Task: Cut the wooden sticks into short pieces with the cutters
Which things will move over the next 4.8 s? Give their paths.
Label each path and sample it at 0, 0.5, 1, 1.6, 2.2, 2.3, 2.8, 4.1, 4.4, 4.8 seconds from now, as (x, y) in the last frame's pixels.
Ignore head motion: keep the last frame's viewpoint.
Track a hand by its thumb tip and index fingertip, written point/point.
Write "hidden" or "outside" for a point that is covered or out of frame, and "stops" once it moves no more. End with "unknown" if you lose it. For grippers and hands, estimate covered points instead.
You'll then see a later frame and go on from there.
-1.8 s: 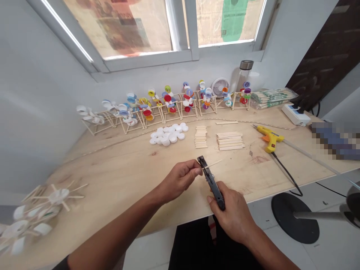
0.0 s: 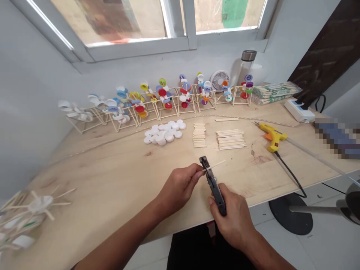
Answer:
black hand cutters: (213, 185) (212, 185) (212, 186) (210, 184) (208, 183) (208, 184) (226, 182) stops
thin wooden stick: (211, 167) (208, 167) (209, 169) (206, 168) (196, 172) (193, 173) (199, 162) hidden hidden hidden
short cut stick piece: hidden hidden hidden hidden hidden (207, 160) (207, 160) (201, 148) (202, 147) hidden
left hand: (201, 175)/(204, 178) (199, 177)/(200, 176) (202, 176)/(204, 186) (199, 177)/(200, 179) (193, 177)/(197, 178) (191, 177)/(195, 177) (205, 161)/(203, 164) (197, 152)/(195, 154) (199, 150)/(198, 151) (202, 150)/(200, 150)
right hand: (212, 200)/(215, 202) (212, 202)/(213, 202) (212, 203)/(213, 203) (211, 200)/(214, 202) (212, 198)/(213, 199) (211, 199)/(213, 200) (220, 200)/(218, 197) stops

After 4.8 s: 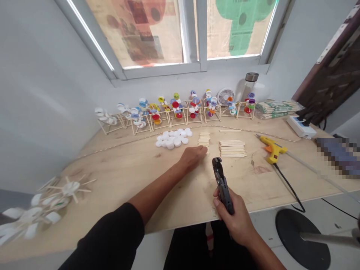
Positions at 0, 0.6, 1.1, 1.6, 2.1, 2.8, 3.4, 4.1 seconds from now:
black hand cutters: (223, 186) (223, 186) (224, 185) (224, 184) (236, 185) (239, 185) (242, 177) (241, 183)
left hand: (205, 155)/(203, 156) (199, 156)/(199, 154) (200, 156)/(200, 155) (199, 156)/(200, 154) (219, 160)/(220, 160) (223, 162)/(224, 161) (224, 196)/(217, 198) (201, 181)/(203, 175)
right hand: (215, 201)/(215, 198) (216, 200)/(215, 199) (216, 198)/(214, 198) (216, 199)/(215, 197) (225, 195)/(223, 191) (229, 195)/(226, 190) (226, 181)/(227, 182) (224, 187)/(226, 187)

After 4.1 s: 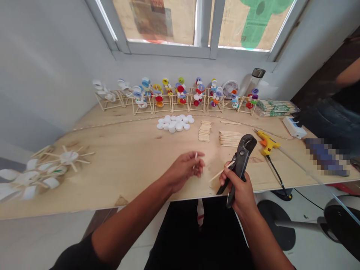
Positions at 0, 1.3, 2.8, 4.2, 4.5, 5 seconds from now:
black hand cutters: (240, 165) (232, 167) (220, 186) (215, 183) stops
thin wooden stick: (222, 172) (215, 175) (206, 161) (211, 167) stops
short wooden measuring stick: (196, 156) (209, 180) (197, 166) (203, 170) stops
left hand: (204, 161)/(205, 157) (213, 176)/(215, 190) (201, 167)/(197, 181) (204, 170)/(197, 183) (204, 169)/(197, 181) (203, 170)/(195, 183)
right hand: (225, 167)/(226, 168) (218, 171)/(218, 171) (210, 202)/(209, 196) (207, 198)/(207, 195) (204, 199)/(205, 195) (205, 199)/(204, 192)

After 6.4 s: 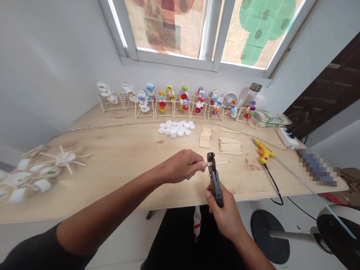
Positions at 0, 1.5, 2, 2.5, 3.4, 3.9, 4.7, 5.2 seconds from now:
black hand cutters: (215, 180) (211, 173) (211, 173) (211, 173) (208, 175) stops
thin wooden stick: (215, 164) (206, 159) (208, 159) (210, 159) (208, 161) stops
short wooden measuring stick: (206, 164) (191, 155) (191, 157) hidden hidden (198, 160) hidden hidden
left hand: (207, 164)/(202, 176) (194, 157)/(195, 161) (202, 161)/(200, 162) (200, 163)/(200, 164) (200, 167)/(197, 170) (205, 162)/(201, 175) (199, 164)/(198, 165) (200, 165)/(198, 171)

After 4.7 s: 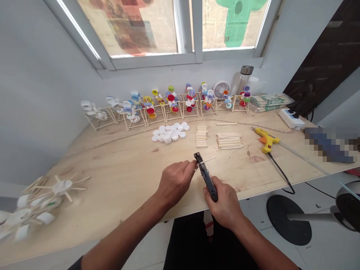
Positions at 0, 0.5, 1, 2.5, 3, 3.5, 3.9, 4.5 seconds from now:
left hand: (194, 169)/(195, 169) (195, 170)/(195, 176) (197, 165)/(197, 178) (194, 168)/(194, 174) (197, 166)/(196, 178) (192, 169)/(193, 169) (195, 169)/(195, 175) (198, 165)/(197, 177)

